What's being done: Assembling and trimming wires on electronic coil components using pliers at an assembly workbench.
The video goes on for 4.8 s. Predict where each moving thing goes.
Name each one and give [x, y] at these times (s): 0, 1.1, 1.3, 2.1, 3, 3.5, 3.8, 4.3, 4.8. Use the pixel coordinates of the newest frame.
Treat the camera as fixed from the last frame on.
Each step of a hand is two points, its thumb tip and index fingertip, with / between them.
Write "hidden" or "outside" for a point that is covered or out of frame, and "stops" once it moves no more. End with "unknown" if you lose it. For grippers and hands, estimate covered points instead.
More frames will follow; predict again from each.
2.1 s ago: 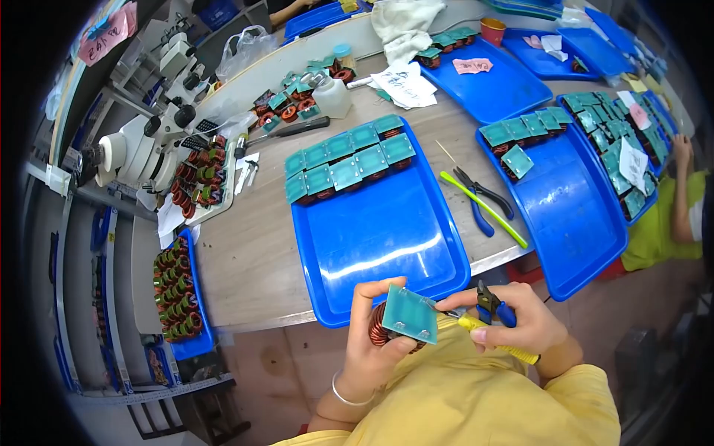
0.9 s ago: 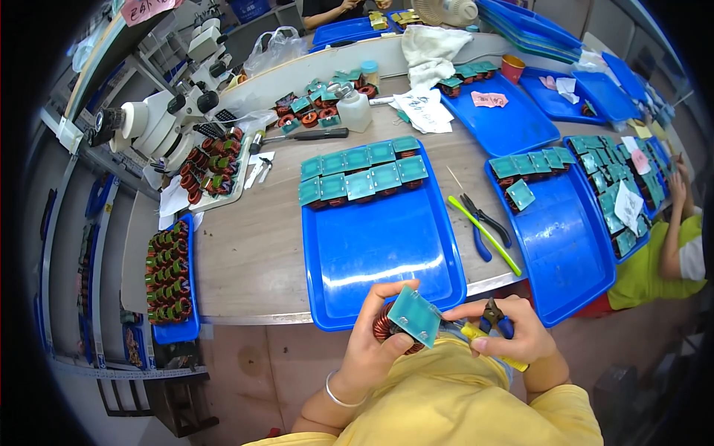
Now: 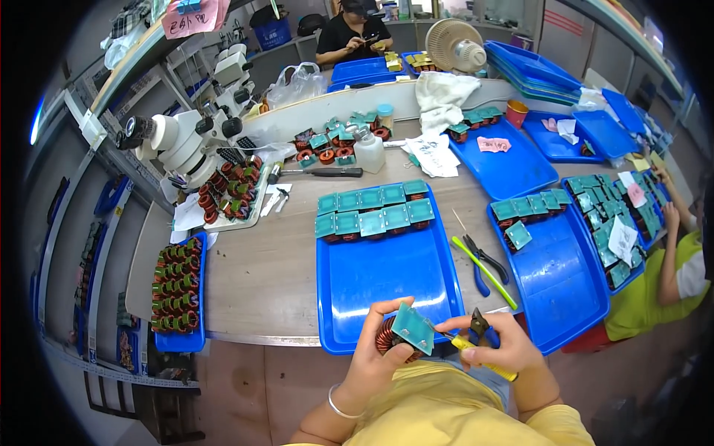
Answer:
copper coil with teal base: [407, 331] [407, 325] [402, 325] [189, 314] [187, 336] stops
copper coil with teal base: [326, 227] [326, 227] [326, 227] [326, 227] [326, 227] [326, 227] [326, 227] [318, 235] [426, 321]
blue-handled wire cutters: [481, 330] [510, 326] [497, 337] [474, 250] [480, 266] [483, 272] [478, 278] [492, 312] [491, 314]
yellow utility knife: [480, 357] [487, 336] [482, 355] [465, 278] stops
left hand: [412, 341]/[403, 301] [389, 332]/[411, 293] [388, 331]/[408, 292] [198, 309]/[181, 304] [190, 344]/[183, 325] [187, 338]/[176, 328] [230, 296]/[213, 288] [327, 242]/[310, 221] [416, 340]/[405, 294]
right hand: [462, 353]/[443, 325] [474, 337]/[471, 301] [474, 364]/[455, 329] [478, 264]/[476, 232] [475, 289]/[474, 261] [477, 292]/[475, 266] [470, 296]/[468, 272] [483, 320]/[485, 295] [478, 327]/[469, 303]

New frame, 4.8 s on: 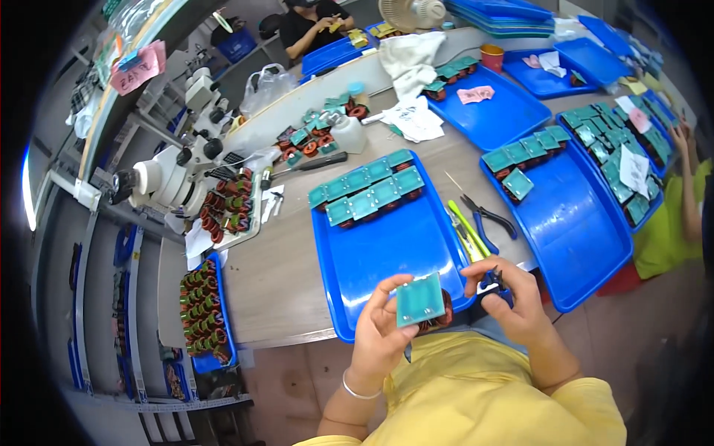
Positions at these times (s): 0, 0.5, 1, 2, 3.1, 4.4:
copper coil with teal base: [423, 302] [452, 322] [459, 325] [443, 318] [463, 337] [474, 333]
blue-handled wire cutters: [494, 283] [508, 296] [502, 301] [514, 317] [513, 348] [503, 353]
left hand: [415, 324]/[402, 275] [438, 341]/[438, 293] [435, 359]/[453, 300] [458, 343]/[451, 296] [494, 362]/[470, 305] [490, 367]/[478, 308]
right hand: [481, 300]/[469, 274] [477, 330]/[468, 290] [474, 348]/[464, 299] [512, 339]/[503, 291] [502, 369]/[530, 331] [495, 369]/[521, 339]

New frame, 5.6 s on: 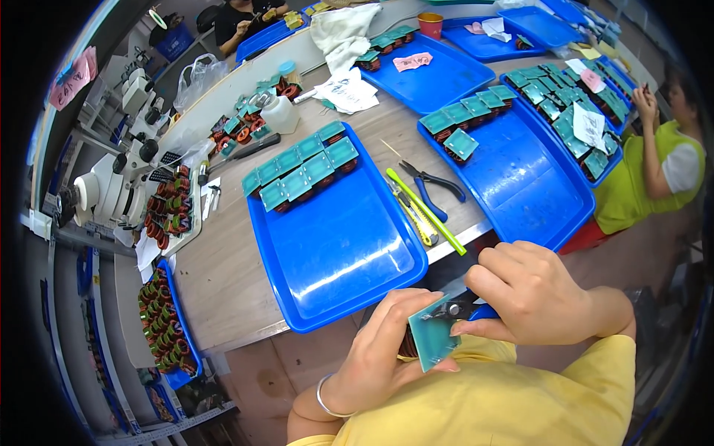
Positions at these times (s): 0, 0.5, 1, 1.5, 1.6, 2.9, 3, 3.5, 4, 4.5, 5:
copper coil with teal base: [431, 332] [426, 332] [424, 319] [440, 285] [459, 271] [460, 145] stops
copper coil with teal base: [274, 196] [274, 196] [274, 196] [274, 196] [274, 196] [329, 235] [363, 255] [407, 287] [379, 292] [366, 311] [370, 326]
blue-handled wire cutters: [469, 310] [462, 309] [456, 293] [472, 297] [490, 267] [491, 201] [486, 209] [476, 248] [479, 194] [418, 194] [408, 198]
yellow utility knife: [416, 215] [416, 215] [416, 215] [416, 215] [416, 215] [416, 215] [416, 215] [416, 215] [416, 215] [416, 215] [432, 220]
left hand: [458, 364]/[437, 296] [452, 365]/[433, 296] [447, 352]/[424, 285] [457, 312]/[439, 238] [468, 305]/[447, 227] [339, 264]/[307, 217] [370, 288]/[340, 229] [406, 328]/[375, 258] [370, 310]/[371, 259] [383, 335]/[361, 268] [356, 353]/[403, 296]
right hand: [455, 332]/[485, 290] [451, 333]/[480, 289] [450, 317]/[474, 280] [460, 324]/[466, 280] [466, 303]/[472, 263] [486, 213]/[467, 192] [463, 236]/[447, 207] [434, 309]/[419, 251] [456, 203]/[453, 201] [426, 209]/[427, 189] [411, 210]/[420, 195]

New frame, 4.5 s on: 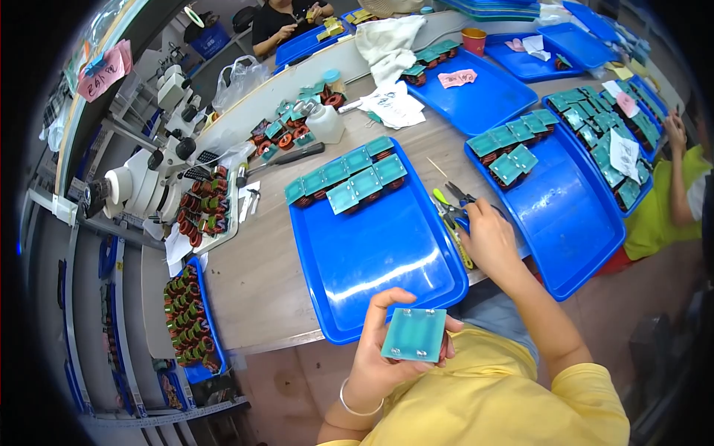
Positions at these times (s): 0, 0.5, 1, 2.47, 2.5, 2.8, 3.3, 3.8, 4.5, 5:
copper coil with teal base: [415, 336] [419, 350] [419, 338] [437, 321] [438, 318] [444, 322] [441, 333] [426, 321] [423, 304] [409, 304]
blue-handled wire cutters: [460, 216] [450, 219] [503, 229] [509, 322] [509, 321] [510, 324] [506, 330] [490, 330] [490, 320] [486, 318]
yellow utility knife: [457, 240] [474, 246] [492, 253] [483, 321] [483, 319] [484, 322] [481, 329] [468, 322] [469, 312] [463, 311]
left hand: [431, 360]/[409, 292] [406, 376]/[448, 321] [437, 367]/[442, 312] [460, 348]/[436, 299] [460, 349]/[438, 299] [463, 346]/[442, 299] [460, 353]/[436, 309] [444, 337]/[423, 294] [450, 328]/[423, 284] [435, 327]/[415, 284]
right hand: [466, 231]/[468, 211] [452, 232]/[462, 217] [494, 246]/[482, 208] [489, 335]/[465, 308] [491, 334]/[466, 307] [492, 336]/[470, 306] [486, 345]/[464, 318] [472, 335]/[450, 306] [475, 328]/[452, 295] [465, 328]/[442, 293]

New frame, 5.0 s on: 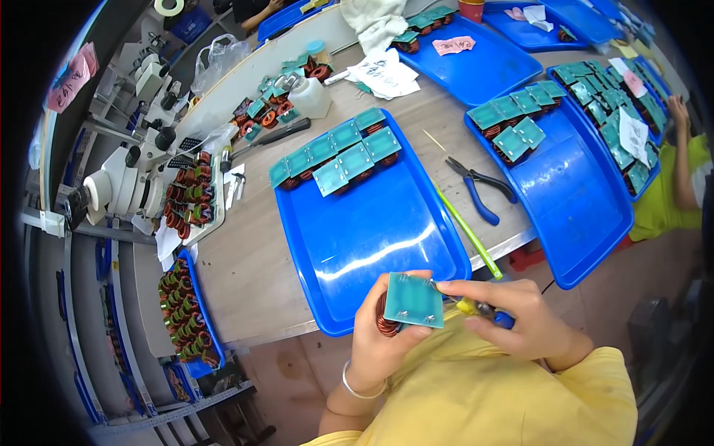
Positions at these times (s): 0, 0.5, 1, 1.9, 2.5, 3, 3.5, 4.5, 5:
copper coil with teal base: [409, 302] [393, 320] [395, 331] [388, 325] [401, 319] [384, 309] [179, 378] [199, 367] [199, 367]
blue-handled wire cutters: [494, 316] [486, 330] [475, 340] [494, 295] [482, 320] [515, 227] [511, 210] [467, 183] [553, 210]
yellow utility knife: [469, 306] [459, 325] [452, 328] [467, 292] [454, 313] [504, 261] [514, 248] [466, 195] [462, 210]
left hand: [439, 325]/[415, 276] [409, 354]/[399, 293] [428, 361]/[380, 305] [406, 353]/[387, 295] [434, 339]/[384, 294] [399, 321]/[368, 287] [185, 373]/[172, 376] [212, 305]/[201, 294] [344, 191]/[318, 180]
right hand: [470, 325]/[447, 288] [469, 340]/[435, 314] [457, 344]/[423, 320] [468, 304]/[442, 272] [462, 324]/[431, 302] [491, 243]/[479, 207] [498, 222]/[485, 193] [472, 204]/[468, 172] [525, 238]/[527, 197]

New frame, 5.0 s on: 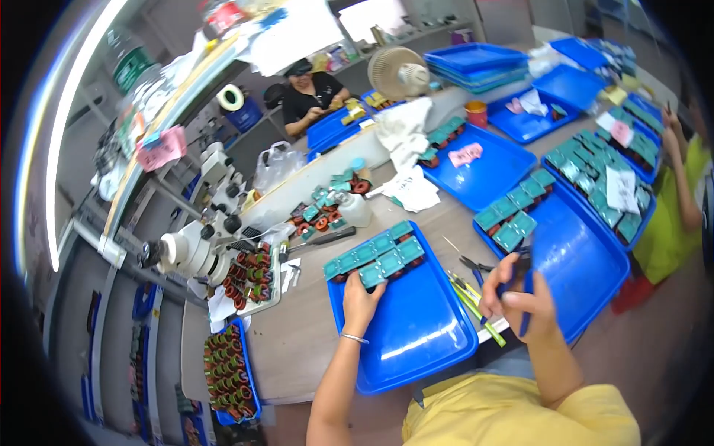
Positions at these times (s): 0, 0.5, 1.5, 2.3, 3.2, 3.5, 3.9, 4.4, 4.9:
copper coil with teal base: [371, 275] [357, 309] [438, 327] [460, 348] [472, 343] [450, 345] [447, 354] [453, 368] [455, 364]
blue-handled wire cutters: [522, 279] [628, 417] [524, 310] [499, 310] [519, 324] [527, 312] [503, 354] [502, 368] [500, 366]
left hand: [384, 282]/[363, 273] [370, 314]/[357, 303] [441, 347]/[420, 315] [443, 361]/[461, 332] [478, 372]/[465, 328] [435, 358]/[457, 322] [469, 365]/[456, 334] [488, 386]/[457, 343] [487, 377]/[458, 337]

